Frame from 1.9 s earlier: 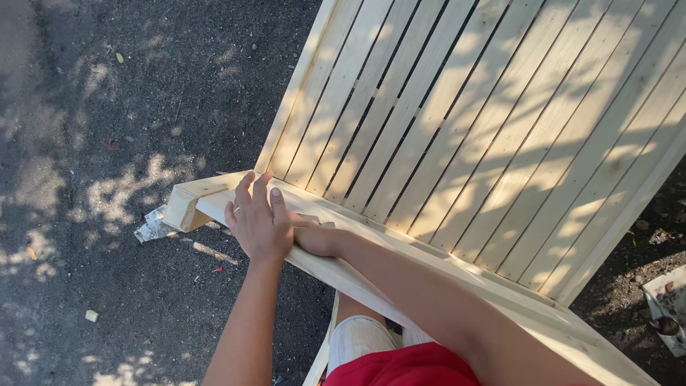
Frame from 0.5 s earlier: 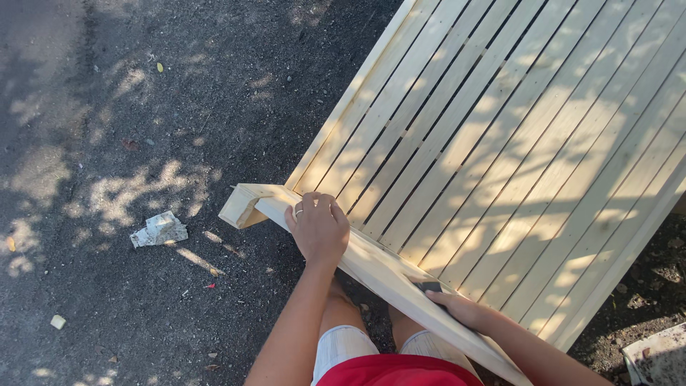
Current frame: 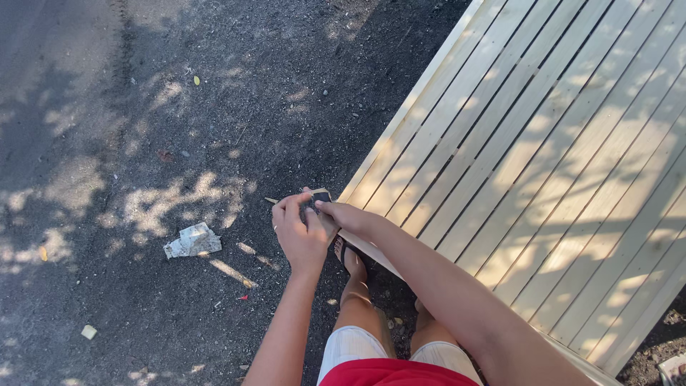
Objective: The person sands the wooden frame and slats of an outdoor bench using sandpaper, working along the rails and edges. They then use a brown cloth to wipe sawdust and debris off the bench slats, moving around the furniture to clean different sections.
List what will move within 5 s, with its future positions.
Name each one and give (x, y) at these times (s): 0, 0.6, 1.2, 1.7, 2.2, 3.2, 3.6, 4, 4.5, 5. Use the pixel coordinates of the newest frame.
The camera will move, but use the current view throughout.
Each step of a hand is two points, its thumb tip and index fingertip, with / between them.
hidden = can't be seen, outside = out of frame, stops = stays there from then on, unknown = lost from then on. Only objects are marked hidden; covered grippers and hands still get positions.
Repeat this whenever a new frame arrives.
dark sandpaper sheet: (315, 204) (319, 207) (323, 202) (333, 229) (354, 240) (344, 234) (337, 208) (341, 216) (341, 220) (366, 235)
left hand: (311, 210)/(309, 200) (309, 212)/(305, 200) (299, 215)/(292, 205) (298, 215)/(291, 206) (296, 215)/(290, 206) (298, 213)/(297, 208) (298, 217)/(298, 212) (301, 216)/(304, 214) (311, 219)/(311, 211) (305, 211)/(309, 200)
right hand: (313, 202)/(308, 225) (315, 204)/(312, 221) (312, 204)/(308, 204) (340, 239)/(325, 223) (355, 262)/(347, 224) (336, 246)/(322, 227) (324, 204)/(328, 216) (334, 214)/(331, 219) (338, 220)/(336, 222) (364, 215)/(361, 225)

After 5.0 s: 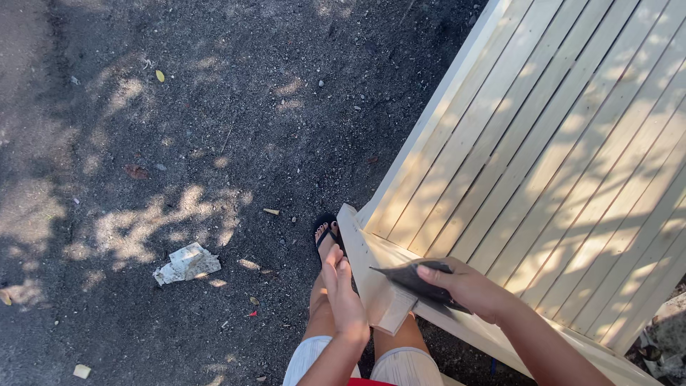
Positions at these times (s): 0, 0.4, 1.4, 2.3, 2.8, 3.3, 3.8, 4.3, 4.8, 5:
dark sandpaper sheet: (420, 282) (380, 231) (370, 242) (362, 284) (356, 283) (362, 285) (367, 281) (367, 276) (360, 279) (372, 332)
left hand: (347, 261)/(345, 241) (370, 203)/(378, 203) (380, 241)/(384, 234) (383, 315)/(384, 277) (368, 305)/(369, 271) (370, 315)/(379, 279) (370, 308)/(377, 275) (371, 303)/(379, 271) (366, 314)/(373, 284) (361, 349)/(370, 326)
right hand: (418, 263)/(407, 266) (418, 203)/(402, 202) (436, 275)/(435, 271) (425, 261)/(429, 261) (459, 275)/(460, 272) (451, 268)/(452, 274) (450, 269)/(449, 276) (451, 272)/(447, 277) (451, 272)/(451, 272) (439, 340)/(450, 334)

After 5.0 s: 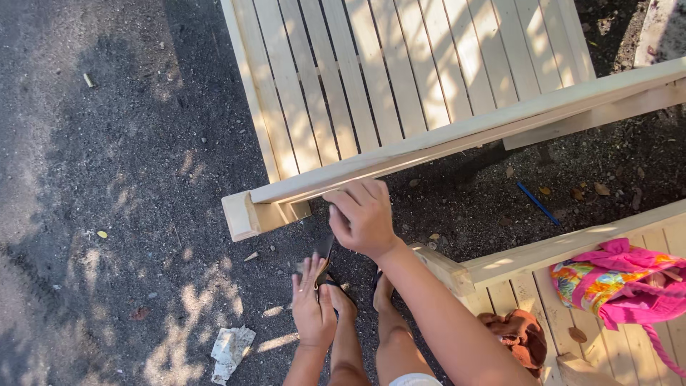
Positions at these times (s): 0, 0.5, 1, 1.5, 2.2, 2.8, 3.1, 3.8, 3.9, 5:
dark sandpaper sheet: (324, 261) (363, 227) (320, 204) (337, 203) (326, 201) (394, 185) (408, 183) (353, 170) (336, 177) (467, 167)
left hand: (323, 280)/(320, 258) (314, 242)/(311, 245) (233, 220)/(228, 192) (235, 219)/(235, 192) (231, 225)/(227, 199) (310, 213)/(305, 189) (307, 214)/(305, 193) (308, 199)/(302, 188) (309, 207)/(300, 194) (309, 215)/(302, 186)
right hand: (335, 211)/(330, 197) (377, 245)/(366, 212) (311, 220)/(303, 185) (328, 212)/(323, 184) (319, 213)/(298, 189) (380, 195)/(370, 173) (390, 190)/(394, 169) (335, 195)/(313, 183) (318, 201)/(294, 190) (441, 166)/(435, 131)

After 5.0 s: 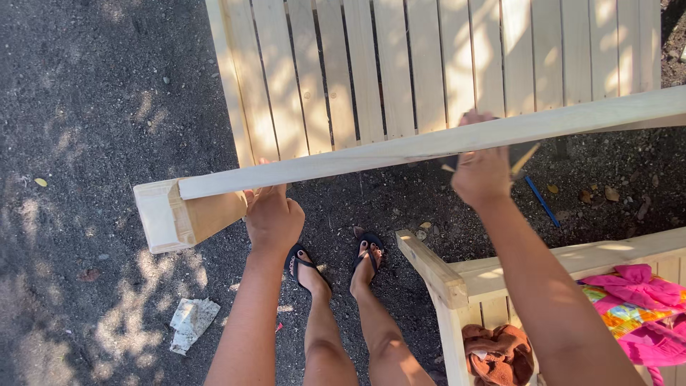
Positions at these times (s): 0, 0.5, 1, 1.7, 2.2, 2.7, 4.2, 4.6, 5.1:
dark sandpaper sheet: (490, 163) (327, 179) (491, 158) (449, 166) (417, 172) (404, 165) (479, 144) (472, 145) (487, 150)
left hand: (285, 198)/(280, 161) (275, 210)/(273, 168) (346, 182)/(342, 149) (362, 159)/(365, 126) (352, 159)/(360, 129) (354, 158)/(361, 126) (358, 158)/(362, 128) (361, 159)/(363, 128) (368, 160)/(368, 121)
right hand: (456, 156)/(457, 110) (306, 190)/(295, 153) (509, 134)/(558, 120) (416, 129)/(441, 129) (417, 156)/(450, 136) (388, 179)/(396, 140) (436, 144)/(461, 110) (428, 145)/(454, 116) (445, 139)/(468, 120)

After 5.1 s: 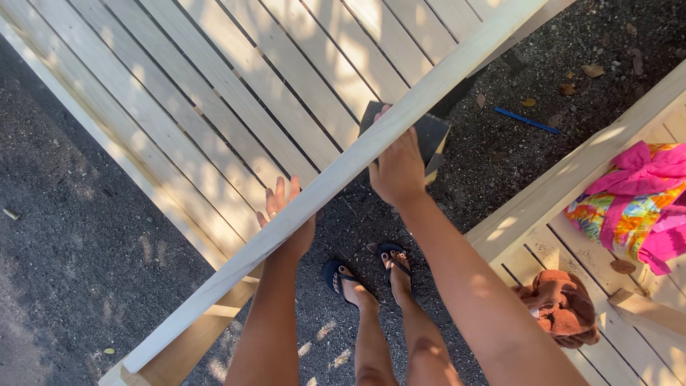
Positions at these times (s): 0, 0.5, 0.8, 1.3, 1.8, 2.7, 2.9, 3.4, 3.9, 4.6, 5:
dark sandpaper sheet: (405, 139) (411, 142) (241, 276) (409, 126) (477, 92) (519, 37) (541, 24) (502, 52) (499, 55) (495, 46) (498, 51)
left hand: (317, 205)/(295, 174) (277, 282)/(266, 257) (262, 320)/(271, 307) (382, 250)/(397, 229) outside outside outside outside outside outside outside
right hand: (364, 153)/(372, 125) (366, 165)/(371, 131) (208, 284)/(187, 277) (375, 154)/(371, 114) (420, 87)/(435, 58) (483, 32)/outside (494, 26)/outside (456, 50)/(471, 18) (462, 59)/(487, 13) (453, 45)/(487, 4) (458, 36)/(488, 5)

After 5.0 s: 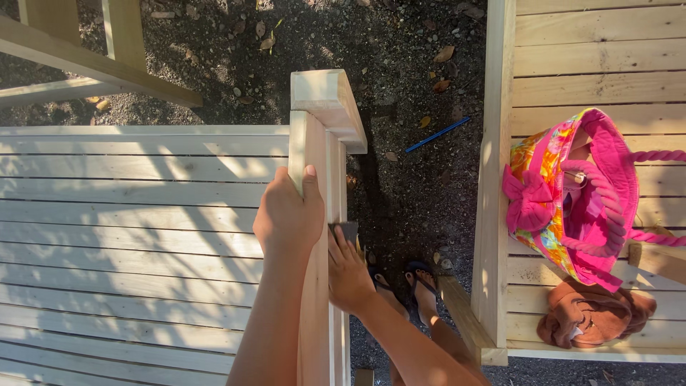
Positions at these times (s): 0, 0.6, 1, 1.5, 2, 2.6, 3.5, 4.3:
dark sandpaper sheet: (344, 234) (343, 214) (344, 161) (334, 183) (334, 172) (336, 196) (335, 178) (349, 215)
right hand: (311, 261)/(310, 220) (312, 241)/(314, 194) (315, 192)/(316, 149) (319, 225)/(328, 174) (321, 219)/(326, 168) (317, 233)/(323, 184) (314, 206)/(317, 165) (335, 234)/(323, 195)

